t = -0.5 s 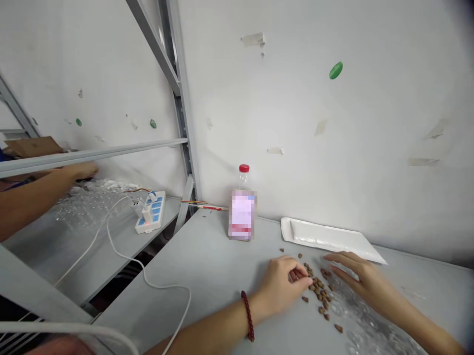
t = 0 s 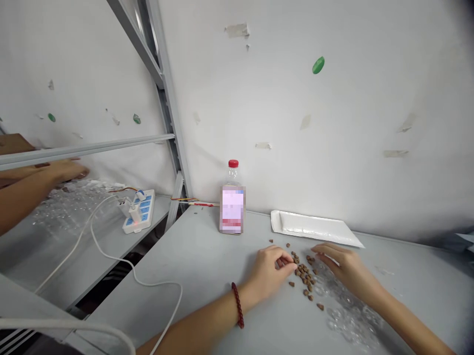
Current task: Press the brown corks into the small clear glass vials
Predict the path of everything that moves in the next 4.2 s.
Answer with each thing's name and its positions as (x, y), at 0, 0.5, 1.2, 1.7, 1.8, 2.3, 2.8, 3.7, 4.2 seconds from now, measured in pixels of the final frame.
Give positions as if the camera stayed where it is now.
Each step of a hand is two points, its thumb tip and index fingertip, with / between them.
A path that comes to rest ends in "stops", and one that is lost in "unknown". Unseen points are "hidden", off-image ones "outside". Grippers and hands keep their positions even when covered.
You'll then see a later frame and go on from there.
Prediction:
small clear glass vial: hidden (307, 263) (307, 284) (301, 279) (299, 278) (267, 254) (273, 256) stops
small brown cork: (294, 262) (296, 266) (300, 283) (296, 279) (295, 278) hidden hidden hidden hidden
small clear glass vial: hidden hidden hidden hidden hidden hidden hidden (304, 254) (307, 265)
left hand: (295, 267)/(296, 267) (296, 269)/(293, 269) (318, 301)/(299, 292) (305, 291)/(300, 286) (298, 282)/(297, 285) (272, 253)/(268, 256) (269, 242)/(277, 244) (293, 261)/(299, 269) (298, 265)/(309, 270)
right hand: (316, 253)/(310, 255) (309, 261)/(301, 258) (305, 277)/(304, 298) (302, 274)/(291, 278) (303, 273)/(292, 276) (326, 252)/(317, 251) (327, 244)/(319, 241) (312, 249)/(304, 246) (306, 258)/(303, 272)

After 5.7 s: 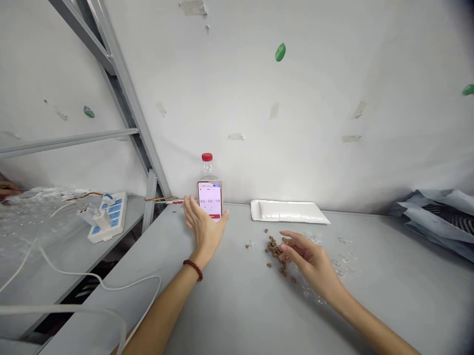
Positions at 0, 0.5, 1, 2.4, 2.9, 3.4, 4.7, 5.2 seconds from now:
smartphone in a peach case: (210, 201) (210, 201) (205, 205) (192, 236) stops
small clear glass vial: (283, 243) (277, 249) (278, 247) (285, 242) (290, 237) (273, 248) hidden hidden
left hand: (224, 211)/(193, 194) (222, 214)/(195, 198) (215, 219)/(193, 201) (206, 224)/(190, 203) (214, 196)/(202, 184) (269, 257)/(276, 255) (265, 268)/(276, 266) (265, 262)/(270, 269)
right hand: (282, 246)/(277, 237) (278, 252)/(272, 248) (282, 250)/(274, 247) (287, 243)/(282, 240) (293, 237)/(292, 231) (276, 253)/(268, 261) (299, 269)/(289, 264) (296, 260)/(287, 255)

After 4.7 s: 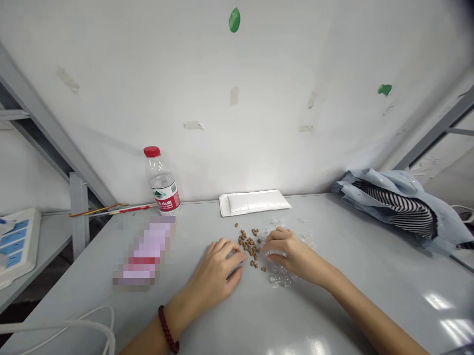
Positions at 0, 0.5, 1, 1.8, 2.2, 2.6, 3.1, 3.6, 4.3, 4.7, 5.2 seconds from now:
small clear glass vial: hidden (264, 247) (252, 270) (249, 267) (233, 264) hidden hidden hidden hidden hidden hidden
small brown cork: hidden hidden (248, 268) (245, 268) (228, 266) hidden hidden hidden hidden hidden hidden
small clear glass vial: hidden hidden hidden hidden hidden hidden hidden hidden (275, 249) (265, 250) (254, 266)
small brown cork: hidden hidden hidden hidden hidden hidden hidden hidden hidden (251, 264) (244, 256)
left hand: (237, 265)/(248, 260) (237, 259)/(242, 265) (244, 267)/(250, 272) (248, 269)/(253, 269) (228, 264)/(231, 265) (249, 270)/(259, 261) (249, 271)/(252, 275) (245, 272)/(250, 275) (245, 271)/(251, 278) (245, 266)/(252, 270) (244, 256)/(244, 258)
right hand: (269, 256)/(260, 254) (266, 250)/(257, 248) (255, 280)/(252, 269) (252, 268)/(247, 269) (272, 237)/(266, 241) (274, 250)/(265, 245) (276, 248)/(266, 249) (275, 250)/(271, 247) (279, 252)/(271, 250) (270, 254)/(266, 251) (257, 272)/(256, 269)

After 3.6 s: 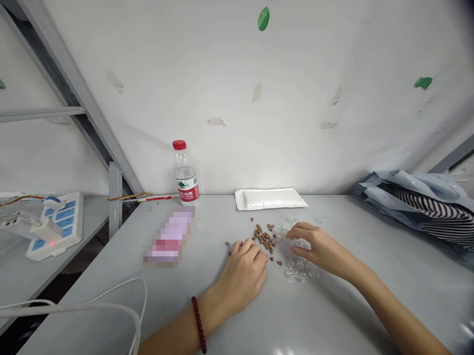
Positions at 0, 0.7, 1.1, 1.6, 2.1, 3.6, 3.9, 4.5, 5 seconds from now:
small clear glass vial: hidden (291, 245) (282, 244) (272, 256) (273, 255) (264, 256) (247, 256) hidden hidden
small brown cork: hidden hidden (269, 254) (262, 247) (267, 251) (260, 252) (251, 253) hidden hidden
left hand: (261, 263)/(266, 267) (261, 263)/(267, 269) (263, 255)/(270, 259) (263, 246)/(261, 249) (265, 251)/(266, 253) (264, 250)/(267, 254) (248, 241)/(253, 239) (270, 260)/(276, 254) (266, 267)/(276, 274)
right hand: (291, 246)/(287, 243) (295, 248)/(287, 246) (287, 247)/(283, 245) (275, 262)/(275, 259) (276, 260)/(277, 261) (269, 264)/(258, 253) (287, 240)/(279, 242) (292, 256)/(282, 249) (293, 260)/(286, 257)

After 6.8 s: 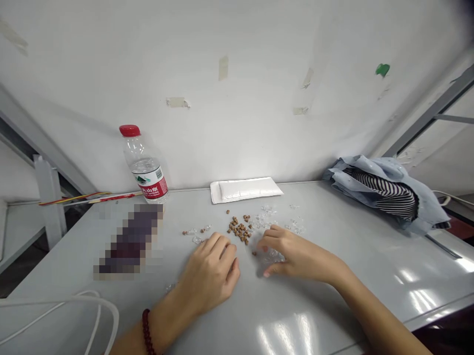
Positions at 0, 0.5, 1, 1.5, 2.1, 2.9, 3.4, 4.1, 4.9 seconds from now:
small clear glass vial: hidden (262, 252) (250, 244) (249, 251) (248, 258) (232, 272) hidden hidden hidden
small brown cork: hidden hidden (241, 244) (246, 251) (244, 255) hidden hidden hidden hidden
small clear glass vial: hidden hidden hidden hidden hidden hidden (277, 261) (275, 262) (248, 245)
left hand: (233, 256)/(236, 260) (242, 263)/(253, 270) (234, 249)/(243, 248) (239, 255)/(248, 254) (235, 261)/(250, 249) (223, 253)/(232, 255) (239, 256)/(241, 263) (241, 253)/(246, 260) (238, 246)/(241, 248)
right hand: (262, 276)/(257, 256) (267, 256)/(262, 256) (250, 247)/(244, 240) (248, 251)/(246, 257) (246, 250)/(240, 270) (271, 231)/(275, 240) (285, 262)/(278, 264) (285, 258)/(283, 270) (250, 243)/(247, 254)

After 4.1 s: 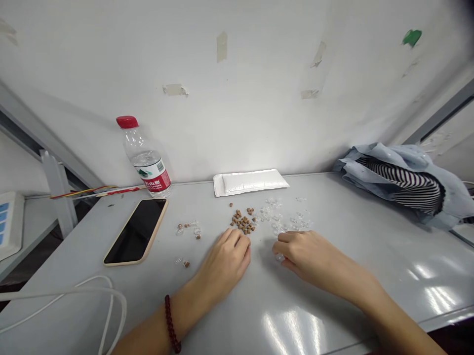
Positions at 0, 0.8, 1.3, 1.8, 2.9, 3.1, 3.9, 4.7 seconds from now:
small clear glass vial: (279, 256) (251, 239) (251, 246) (248, 271) (236, 259) stops
small brown cork: hidden (242, 239) (249, 243) (245, 267) (233, 251) stops
small clear glass vial: hidden hidden hidden hidden (281, 245) (274, 246) (252, 242) (253, 236)
left hand: (244, 246)/(249, 253) (240, 241)/(243, 243) (247, 253)/(254, 244) (255, 280)/(254, 274) (232, 230)/(238, 233) (229, 230)/(234, 235) (248, 250)/(254, 255) unknown
right hand: (290, 252)/(288, 264) (252, 238)/(249, 248) (248, 245)/(246, 263) (247, 274)/(254, 292) (289, 246)/(279, 248) (283, 246)/(277, 255) (254, 239)/(247, 247) (255, 235)/(248, 239)

